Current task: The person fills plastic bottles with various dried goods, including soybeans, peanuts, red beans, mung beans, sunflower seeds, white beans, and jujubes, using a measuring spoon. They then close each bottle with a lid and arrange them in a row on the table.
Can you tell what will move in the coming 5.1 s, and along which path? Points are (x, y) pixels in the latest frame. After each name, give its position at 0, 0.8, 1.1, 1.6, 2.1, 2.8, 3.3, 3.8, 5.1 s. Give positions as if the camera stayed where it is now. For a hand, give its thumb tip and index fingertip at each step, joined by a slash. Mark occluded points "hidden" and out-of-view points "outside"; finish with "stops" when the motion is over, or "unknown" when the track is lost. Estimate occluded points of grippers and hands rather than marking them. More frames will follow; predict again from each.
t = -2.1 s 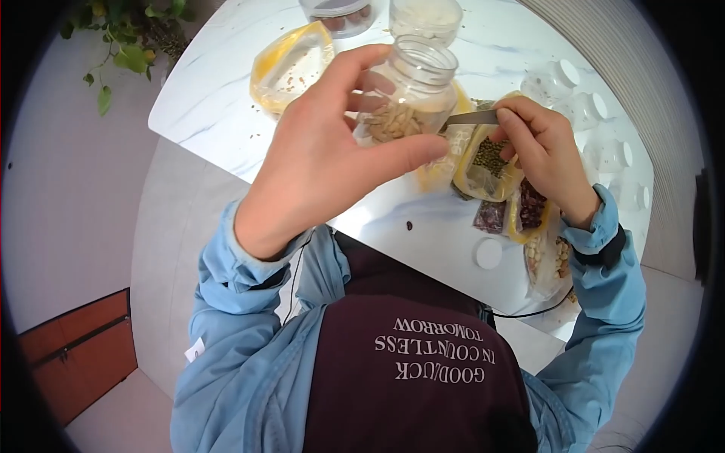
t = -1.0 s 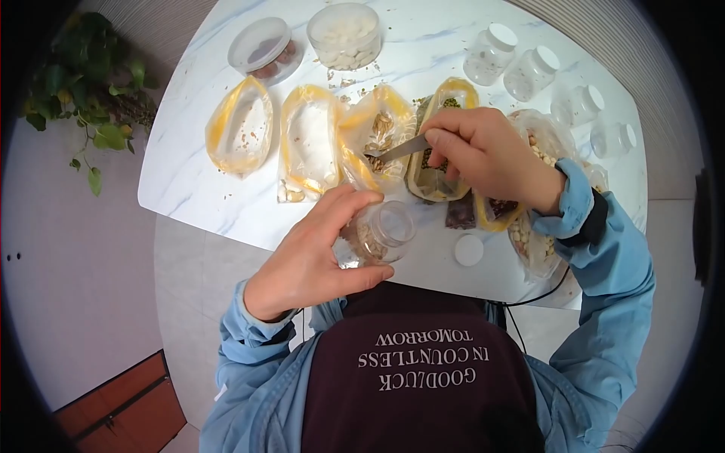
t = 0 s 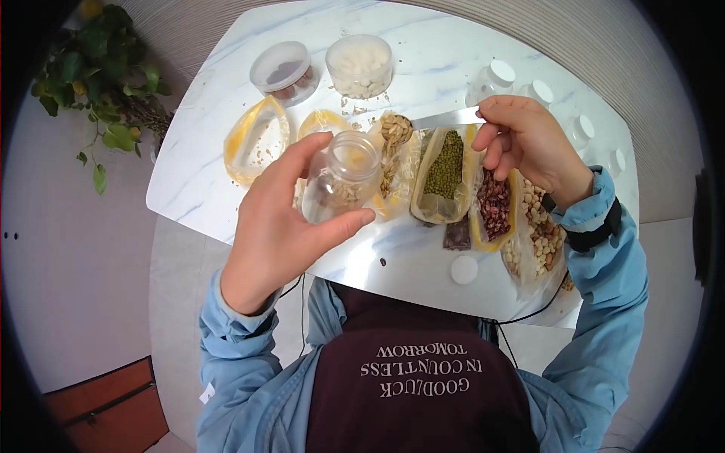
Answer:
clear plastic bottle with seeds: (342, 179) (364, 160) (366, 156) (360, 156) (378, 244) (388, 257) (386, 265) (393, 258) (393, 251)
metal measuring spoon: (433, 121) (430, 99) (428, 113) (439, 96) (409, 133) (401, 149) (399, 147) (411, 93) (413, 123)
yellow-rimmed plastic bag of sunflower seeds: (392, 170) (392, 170) (392, 170) (392, 170) (392, 170) (392, 170) (394, 163) (385, 119) (388, 123)
left hand: (362, 219)/(325, 140) (385, 197)/(338, 128) (388, 197)/(341, 127) (377, 194)/(331, 125) (375, 285)/(383, 211) (382, 289)/(397, 228) (381, 292)/(395, 238) (391, 279)/(402, 228) (387, 276)/(406, 231)
right hand: (486, 108)/(476, 121) (496, 77)/(481, 94) (496, 101)/(470, 93) (522, 108)/(497, 86) (439, 145)/(428, 133) (433, 173)/(418, 156) (437, 176)/(412, 157) (470, 157)/(447, 119) (472, 142)/(457, 121)

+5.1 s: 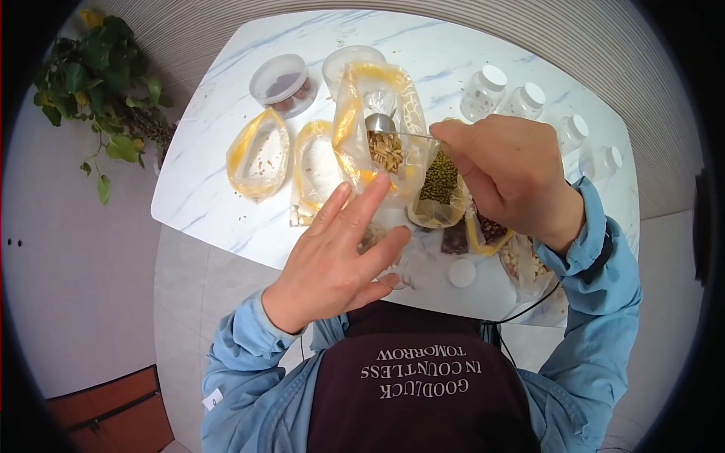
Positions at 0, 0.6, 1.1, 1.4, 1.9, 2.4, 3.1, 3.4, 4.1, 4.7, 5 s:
clear plastic bottle with seeds: (390, 256) (386, 255) (388, 258) (377, 259) (346, 190) (361, 173) (359, 177) (358, 226) (390, 256) stops
metal measuring spoon: (402, 133) (412, 171) (408, 155) (414, 147) (427, 112) (429, 106) (421, 125) (413, 155) (390, 156) (387, 172) (397, 182)
yellow-rimmed plastic bag of sunflower seeds: (379, 134) (383, 172) (377, 164) stops
left hand: (384, 280)/(400, 236) (384, 279)/(391, 231) (386, 284)/(393, 229) (380, 291)/(379, 225) (370, 225)/(328, 162) (381, 207)/(337, 146) (384, 212)/(336, 150) (371, 269)/(345, 191) (397, 291)/(395, 222) (392, 292)/(390, 223) (397, 286)/(393, 216)
right hand: (460, 148)/(444, 129) (440, 148)/(431, 161) (445, 132)/(435, 144) (453, 124)/(444, 133) (483, 91)/(470, 100) (493, 78)/(476, 88) (493, 148)/(476, 122) (444, 148)/(435, 139) (422, 180)/(403, 161) (424, 189)/(406, 175) (422, 169)/(414, 171)

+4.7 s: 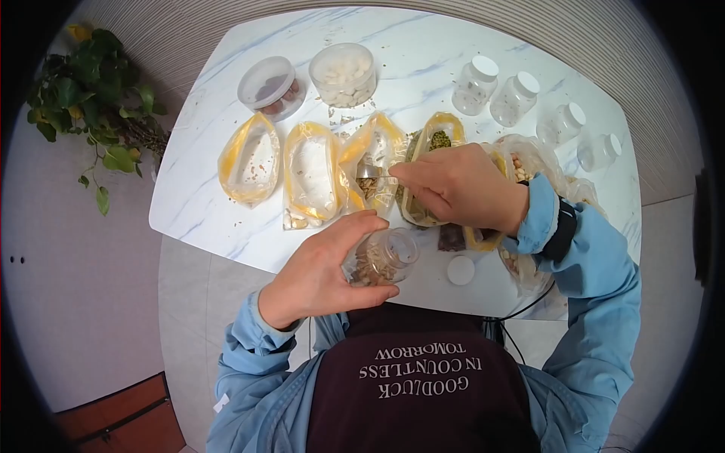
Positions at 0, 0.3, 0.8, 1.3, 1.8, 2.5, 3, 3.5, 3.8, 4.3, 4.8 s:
clear plastic bottle with seeds: (381, 257) (381, 254) (394, 253) (364, 234) (342, 178) (352, 178) (286, 219) (354, 262) (358, 242) (352, 240) (352, 237)
metal measuring spoon: (377, 172) (388, 181) (396, 167) (413, 139) (412, 104) (399, 152) (416, 128) (374, 117) (351, 105) (351, 116) (357, 115)
left hand: (387, 294)/(383, 224) (391, 288)/(385, 217) (401, 283)/(394, 213) (381, 273)/(358, 199) (367, 214)/(318, 153) (378, 209)/(328, 146) (312, 251)/(269, 185) (369, 293)/(355, 223) (369, 276)/(353, 209) (361, 275)/(347, 203) (361, 272)/(347, 201)
right hand: (416, 187)/(397, 174) (413, 167)/(405, 169) (431, 140)/(421, 153) (459, 117)/(446, 125) (485, 69)/(460, 81) (498, 165)/(463, 146) (479, 120)/(459, 109) (425, 112)/(409, 100) (374, 93)/(367, 87) (373, 93)/(370, 95) (380, 89)/(377, 98)

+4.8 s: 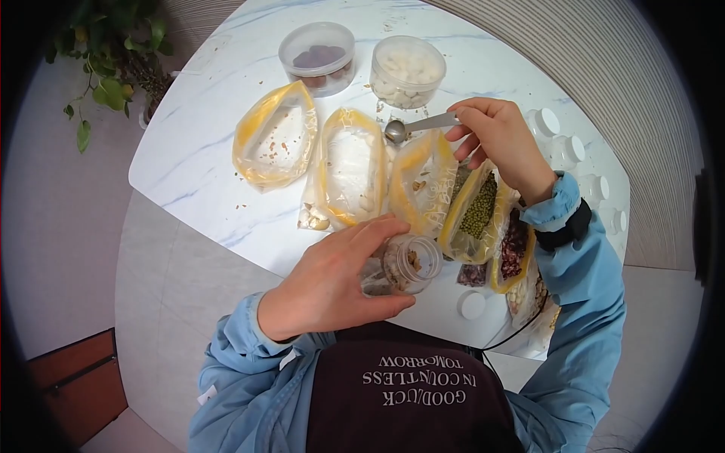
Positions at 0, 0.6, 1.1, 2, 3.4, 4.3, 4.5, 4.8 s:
clear plastic bottle with seeds: (400, 266) (397, 259) (405, 263) (415, 274) (422, 260) (428, 270) stops
metal measuring spoon: (421, 125) (475, 179) (478, 282) (448, 195) (457, 223) (477, 211) (487, 201) (479, 213)
yellow-rimmed plastic bag of sunflower seeds: (423, 182) (423, 182) (423, 182) (423, 182) (442, 151) (456, 153) (458, 154) (463, 158)
left hand: (400, 304)/(404, 225) (409, 299)/(393, 216) (416, 306)/(394, 221) (420, 311)/(414, 238) (432, 295)/(423, 217) (428, 305)/(431, 226) (427, 306)/(431, 228) (424, 310)/(433, 231)
right hand: (459, 109)/(446, 114) (556, 164)/(527, 158) (556, 297)/(549, 284) (480, 204)/(476, 191) (496, 283)/(488, 255) (519, 255)/(515, 231) (516, 257)/(518, 230) (509, 263)/(510, 233)

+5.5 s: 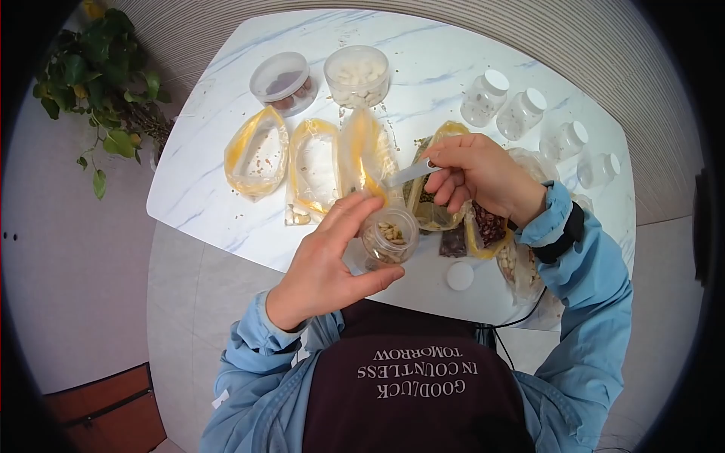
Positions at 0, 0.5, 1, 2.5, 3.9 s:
clear plastic bottle with seeds: (384, 240) (371, 232) (355, 238) (313, 237) (381, 274)
metal measuring spoon: (404, 176) (409, 155) (429, 134) (383, 190) (389, 200)
yellow-rimmed plastic bag of sunflower seeds: (370, 155) (381, 167) stops
left hand: (392, 273)/(378, 200) (384, 256)/(367, 195) (367, 273)/(342, 201) (337, 268)/(301, 206) (384, 310)/(373, 239)
right hand: (434, 153)/(426, 165) (450, 136)/(435, 142) (485, 115)/(467, 120) (416, 234)/(403, 219) (442, 297)/(414, 266)

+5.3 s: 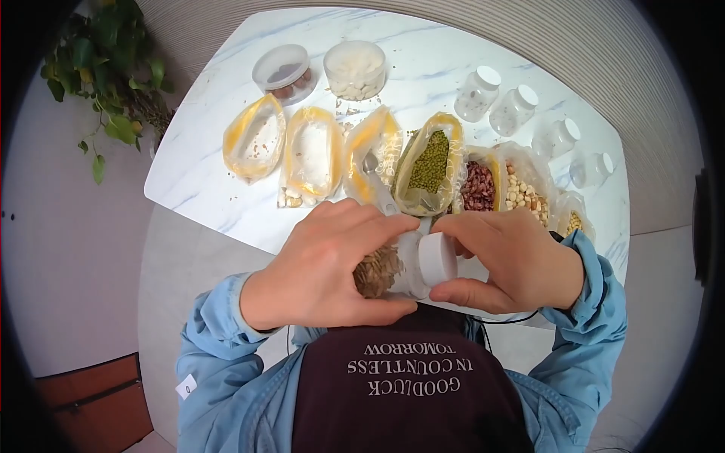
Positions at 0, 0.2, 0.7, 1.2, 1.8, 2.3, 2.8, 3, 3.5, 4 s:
clear plastic bottle with seeds: (393, 266) (398, 213) (428, 65) (406, 77) stops
white bottle lid: (437, 258) (444, 209) (433, 38) (408, 56) stops
empty clear plastic bottle: (476, 96) (476, 96) (476, 96) (476, 96) (479, 94) (434, 253) (442, 328) (444, 325) (401, 327) (412, 315)
white bottle lid: (487, 77) (487, 77) (487, 77) (487, 77) (488, 74) (476, 255) (471, 333) (475, 334) (456, 332) (464, 309)
left hand: (398, 302)/(414, 226) (406, 253)/(414, 165) (435, 73)/(419, 36) (407, 87)/(396, 54) (406, 78)/(400, 18) (438, 285)/(450, 186) (440, 334)/(468, 287) (443, 337)/(470, 291) (418, 358)/(449, 302) (424, 343)/(447, 289)
right hand: (444, 286)/(450, 246) (454, 270)/(492, 257) (527, 117)/(550, 135) (495, 88)/(495, 64) (486, 81)/(481, 58) (464, 288)/(470, 209) (446, 365)/(474, 316) (447, 358)/(473, 314) (438, 354)/(458, 318) (439, 335)/(463, 277)

